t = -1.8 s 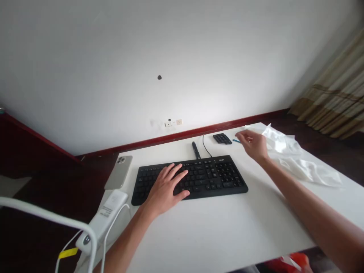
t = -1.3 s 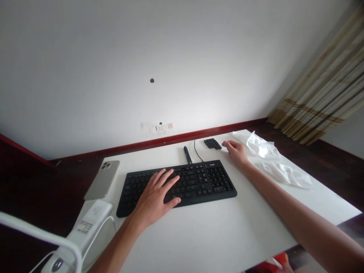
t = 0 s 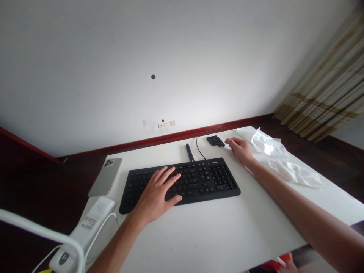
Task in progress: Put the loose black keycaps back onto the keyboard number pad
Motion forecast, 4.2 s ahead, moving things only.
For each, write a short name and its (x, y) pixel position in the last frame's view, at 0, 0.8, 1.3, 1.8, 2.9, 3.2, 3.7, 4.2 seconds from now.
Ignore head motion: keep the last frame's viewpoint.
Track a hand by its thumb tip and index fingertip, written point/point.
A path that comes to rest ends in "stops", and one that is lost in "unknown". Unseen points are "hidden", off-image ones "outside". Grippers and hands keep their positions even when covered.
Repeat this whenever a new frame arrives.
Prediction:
black keycap: (222, 145) (222, 145) (222, 145) (222, 145) (220, 145) (222, 148) (224, 152) (226, 156)
right hand: (227, 139)/(226, 144) (226, 140)/(225, 144) (226, 139)/(225, 144) (226, 140)/(224, 145) (223, 146)/(220, 145) (224, 149)/(222, 150) (225, 153)/(222, 153) (226, 153)/(225, 156)

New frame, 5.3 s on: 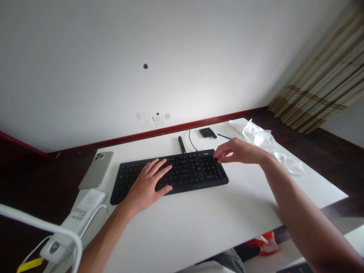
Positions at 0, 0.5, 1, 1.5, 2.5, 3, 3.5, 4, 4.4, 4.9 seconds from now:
black keycap: (216, 159) (221, 175) (221, 177) (218, 178) hidden hidden hidden hidden hidden hidden
black keycap: (215, 136) (215, 136) (215, 136) (215, 136) (215, 136) (214, 137) (216, 143) (218, 145) (222, 148) (224, 173)
right hand: (219, 162)/(215, 159) (224, 178)/(218, 174) (222, 178)/(216, 174) (222, 180)/(214, 180) (221, 145)/(215, 138) (219, 141)/(214, 136) (217, 146)/(217, 145) (218, 148)/(216, 144) (223, 152)/(220, 146) (228, 177)/(220, 169)

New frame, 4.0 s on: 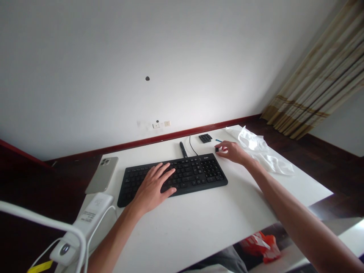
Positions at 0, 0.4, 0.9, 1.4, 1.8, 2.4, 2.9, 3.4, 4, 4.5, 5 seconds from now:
black keycap: (217, 149) (220, 152) (224, 173) (222, 174) (222, 174) (221, 175) (220, 174) (220, 174) (220, 175) (222, 174) (219, 176)
right hand: (217, 152)/(215, 148) (222, 155)/(219, 150) (228, 177)/(220, 170) (225, 176)/(217, 172) (225, 176)/(217, 172) (223, 176)/(216, 175) (225, 175)/(217, 177) (226, 173)/(218, 175) (224, 177)/(217, 172) (221, 184)/(219, 169) (221, 185)/(217, 172)

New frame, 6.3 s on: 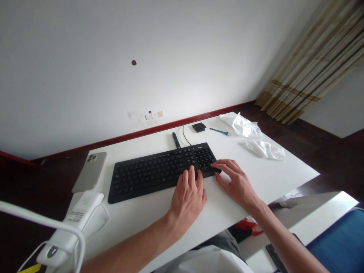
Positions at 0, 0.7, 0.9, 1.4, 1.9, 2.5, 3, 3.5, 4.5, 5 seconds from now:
black keycap: hidden hidden hidden hidden (204, 127) (204, 127) (204, 127) (206, 125) (210, 131) (211, 132)
right hand: (218, 173)/(211, 166) (211, 178)/(206, 171) (210, 178)/(205, 171) (210, 178)/(206, 171) (211, 178)/(208, 172) (219, 148)/(216, 142) (209, 130)/(204, 122) (209, 129)/(204, 124) (211, 133)/(210, 132) (216, 136)/(207, 131)

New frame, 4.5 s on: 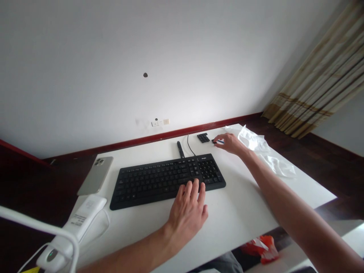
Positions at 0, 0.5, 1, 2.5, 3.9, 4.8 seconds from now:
black keycap: (214, 142) (215, 143) (216, 143) (213, 168) (213, 164) (213, 170)
right hand: (215, 144)/(214, 142) (220, 147)/(212, 141) (217, 145)/(211, 144) (216, 170)/(213, 165) (214, 162)/(217, 161) (213, 172)/(222, 167)

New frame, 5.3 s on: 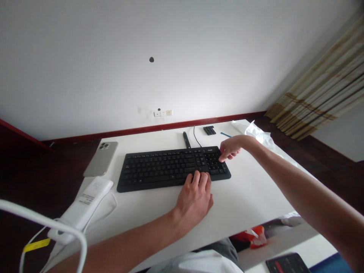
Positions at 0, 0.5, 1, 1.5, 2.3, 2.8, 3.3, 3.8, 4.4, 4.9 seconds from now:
right hand: (220, 164)/(229, 159) (219, 165)/(229, 160) (219, 164)/(228, 162) (219, 162)/(228, 162) (221, 160)/(230, 162) (222, 159)/(229, 160) (222, 158)/(231, 154) (221, 159)/(228, 155) (215, 136)/(209, 132) (214, 136)/(209, 133)

